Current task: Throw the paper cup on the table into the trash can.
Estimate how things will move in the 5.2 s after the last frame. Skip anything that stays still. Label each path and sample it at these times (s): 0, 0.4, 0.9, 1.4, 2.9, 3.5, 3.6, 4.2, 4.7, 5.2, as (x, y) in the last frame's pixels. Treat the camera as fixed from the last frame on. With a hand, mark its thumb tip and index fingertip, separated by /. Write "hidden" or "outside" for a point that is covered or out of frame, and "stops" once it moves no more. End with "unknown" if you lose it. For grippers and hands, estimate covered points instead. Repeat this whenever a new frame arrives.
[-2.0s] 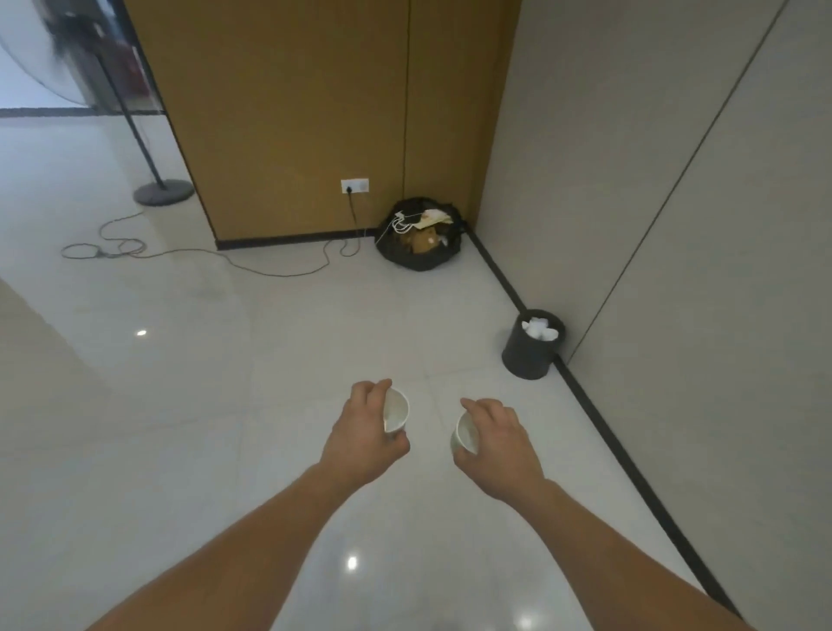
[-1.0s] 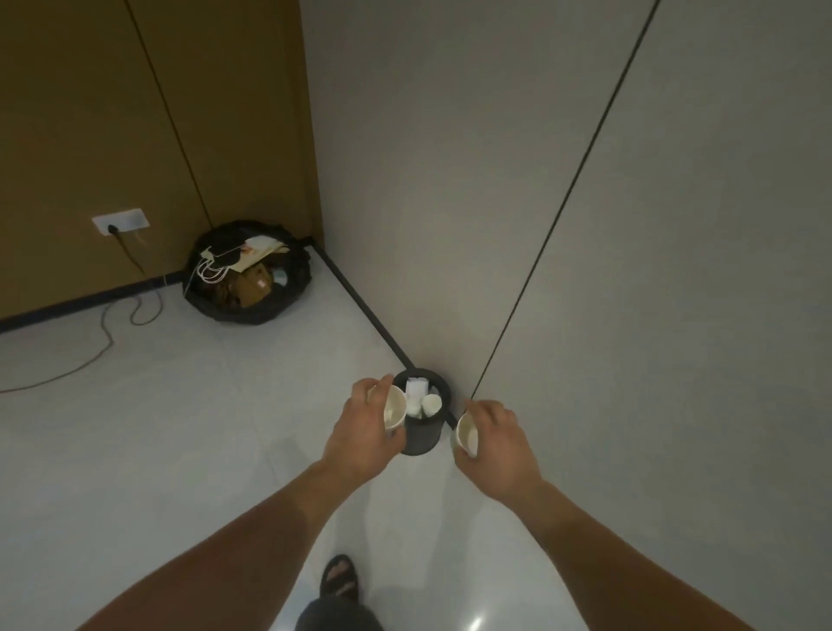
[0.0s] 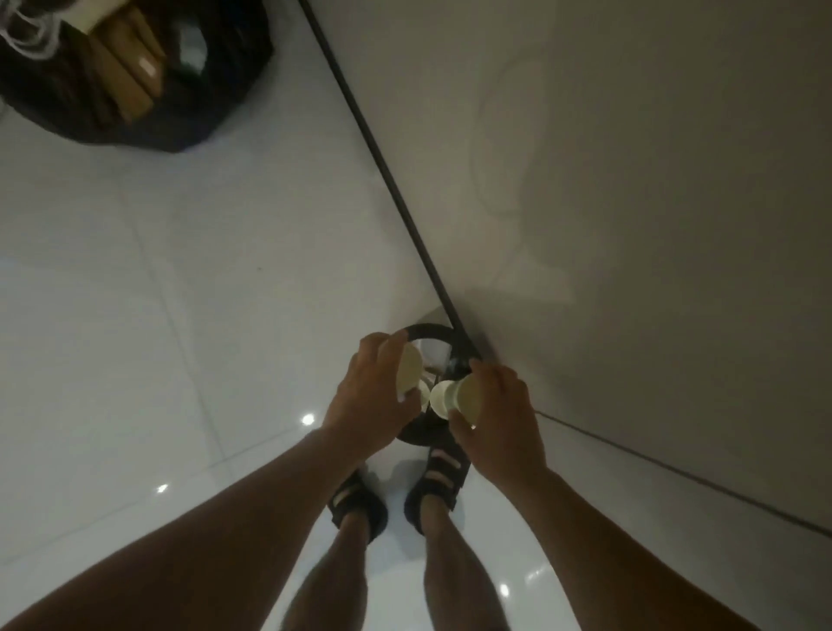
white paper cup: (408, 368) (427, 383) (411, 399) (411, 399) hidden hidden hidden hidden hidden hidden
white paper cup: (464, 398) (447, 394) (438, 399) (438, 399) hidden hidden hidden hidden hidden hidden
left hand: (425, 395)/(406, 333) (432, 402)/(428, 367) (433, 420)/(422, 371) (380, 403)/(353, 335) unknown
right hand: (444, 411)/(471, 362) (437, 413)/(454, 374) (430, 416)/(448, 371) (387, 410)/(412, 345) unknown

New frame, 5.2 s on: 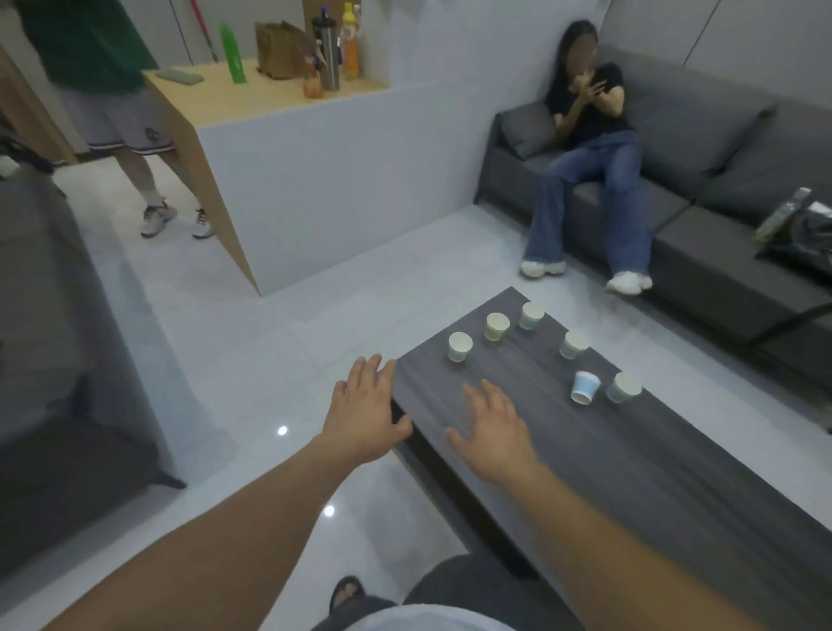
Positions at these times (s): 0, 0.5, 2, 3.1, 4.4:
blue and white paper cup: (459, 346) (459, 346) (442, 330) (707, 569) hidden
white paper cup: (495, 327) (495, 327) (471, 326) outside hidden
left hand: (410, 413)/(389, 356) (420, 348)/(407, 308) (453, 325)/(442, 304) (698, 592)/(759, 558) unknown
right hand: (447, 426)/(469, 381) (457, 346)/(475, 322) (467, 329)/(477, 314) outside unknown

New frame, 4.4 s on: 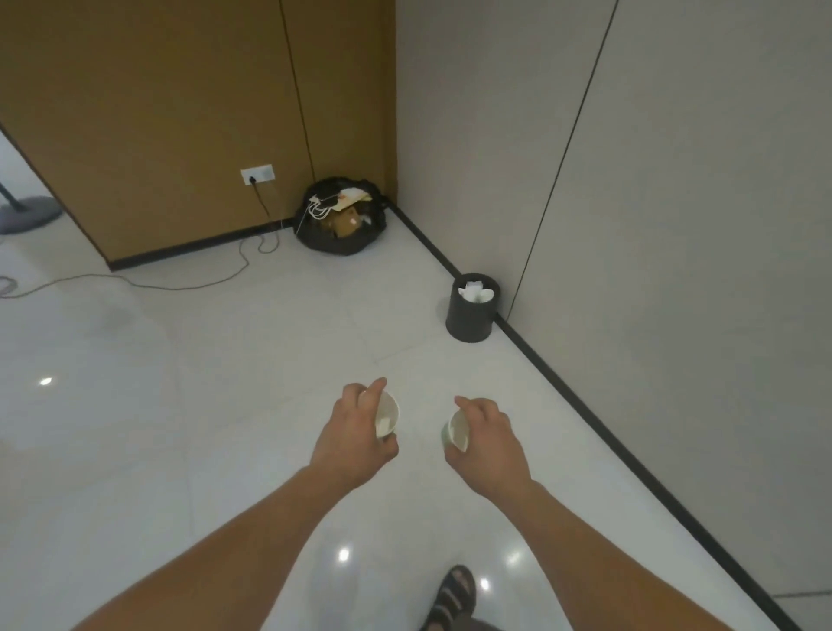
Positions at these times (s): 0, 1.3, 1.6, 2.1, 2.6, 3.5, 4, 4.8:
blue and white paper cup: (385, 414) (482, 226) (474, 253) (475, 291) (471, 278) hidden hidden hidden
white paper cup: (456, 431) (511, 234) (492, 260) (483, 293) (482, 285) hidden hidden hidden
left hand: (395, 434)/(379, 378) (487, 233)/(477, 217) (480, 257)/(469, 247) (480, 295)/(473, 286) (479, 281)/(465, 272) (440, 227)/(411, 220) (446, 287)/(413, 296) outside
right hand: (448, 441)/(458, 395) (505, 241)/(511, 228) (489, 266)/(491, 255) (478, 298)/(481, 289) (479, 290)/(480, 276) (450, 223)/(435, 208) (440, 267)/(407, 251) outside

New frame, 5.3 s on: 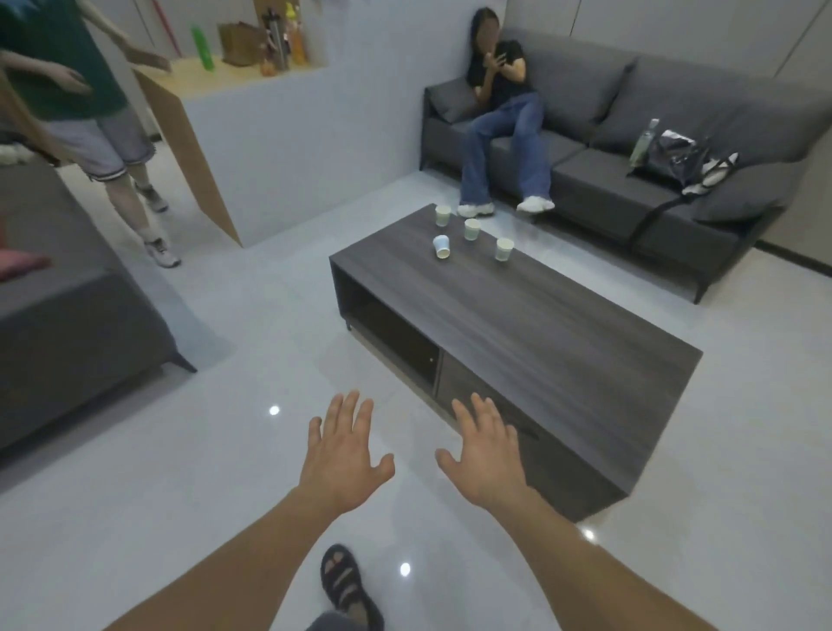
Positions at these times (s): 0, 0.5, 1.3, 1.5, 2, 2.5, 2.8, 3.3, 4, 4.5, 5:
blue and white paper cup: (442, 246) (442, 246) (442, 246) (442, 246) (432, 248) (436, 232) (437, 231) (427, 215) (455, 221) (482, 380) outside
white paper cup: (504, 248) (504, 248) (504, 248) (504, 248) (504, 248) (504, 248) (501, 248) (451, 236) (460, 248) (454, 450) outside
left hand: (393, 449)/(366, 395) (369, 294)/(355, 261) (388, 222)/(382, 206) (387, 221)/(384, 209) (415, 235)/(412, 227) (439, 235)/(441, 232) (442, 234)/(443, 230) (430, 221)/(434, 216) (447, 223)/(473, 220) (463, 386)/(520, 387) outside
right hand: (438, 444)/(459, 395) (403, 306)/(422, 278) (404, 232)/(420, 219) (409, 234)/(427, 223) (428, 256)/(442, 249) (450, 244)/(466, 233) (490, 253)/(504, 242) (446, 238)/(458, 232) (453, 244)/(480, 242) (446, 433)/(489, 458) outside

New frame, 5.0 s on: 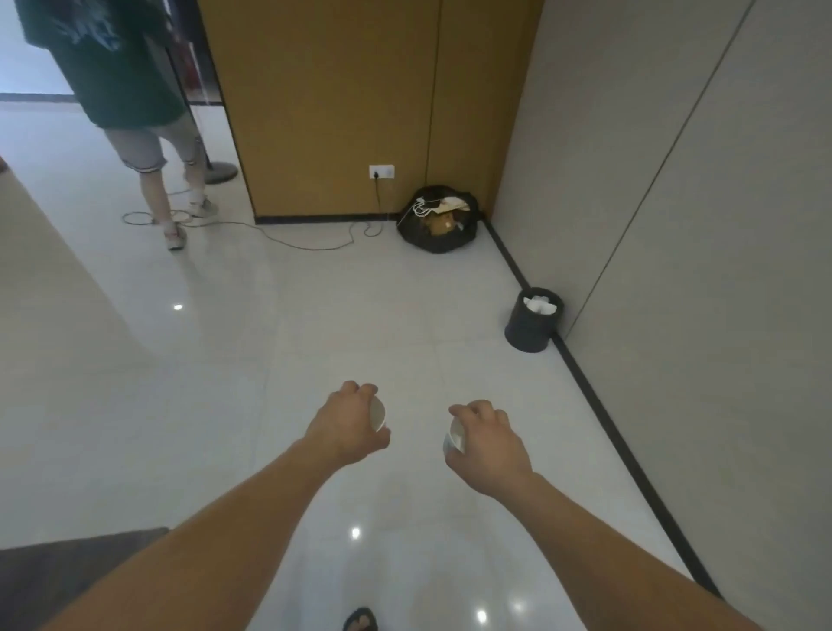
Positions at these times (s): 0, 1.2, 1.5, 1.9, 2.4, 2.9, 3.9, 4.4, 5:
blue and white paper cup: (376, 414) (547, 223) (551, 215) (557, 225) (547, 276) (541, 305) hidden hidden hidden
white paper cup: (455, 437) (578, 243) (579, 233) (578, 238) (554, 286) (545, 309) hidden hidden hidden
left hand: (391, 429)/(373, 385) (552, 231)/(548, 216) (555, 220)/(553, 210) (564, 228)/(556, 221) (552, 278)/(545, 271) (545, 309)/(542, 299) (531, 220)/(517, 211) (529, 211)/(505, 204) (525, 302)/(497, 309)
right hand: (451, 444)/(451, 402) (572, 246)/(579, 233) (574, 234)/(582, 225) (574, 238)/(579, 233) (551, 287)/(556, 280) (542, 312)/(546, 304) (538, 226)/(536, 215) (536, 220)/(521, 208) (521, 291)/(488, 275)

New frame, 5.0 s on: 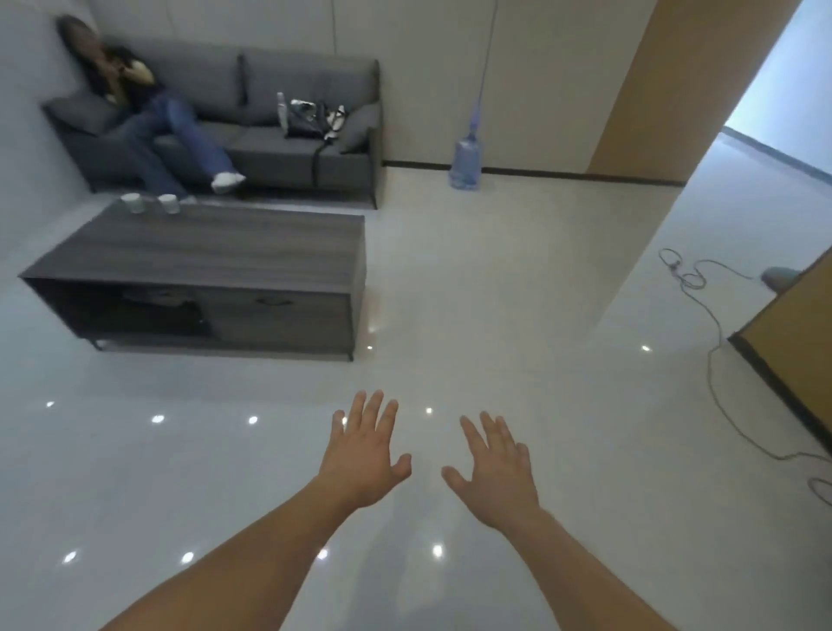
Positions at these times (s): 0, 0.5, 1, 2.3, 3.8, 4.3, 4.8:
white paper cup: (169, 203) (169, 203) (169, 203) (169, 203) (154, 205) (105, 209) (74, 203)
white paper cup: (133, 202) (133, 202) (133, 202) (133, 202) (133, 202) (133, 202) (113, 213)
left hand: (412, 451)/(392, 397) (182, 371)/(150, 339) (80, 297)/(38, 278) (2, 175)/outside (130, 209)/(126, 201) (110, 212)/(107, 205) (80, 207)/(73, 201)
right hand: (443, 461)/(467, 411) (219, 363)/(236, 323) (116, 288)/(120, 259) (35, 182)/(46, 166) (151, 204)/(159, 199) (113, 195)/(124, 189) (107, 211)/(113, 205)

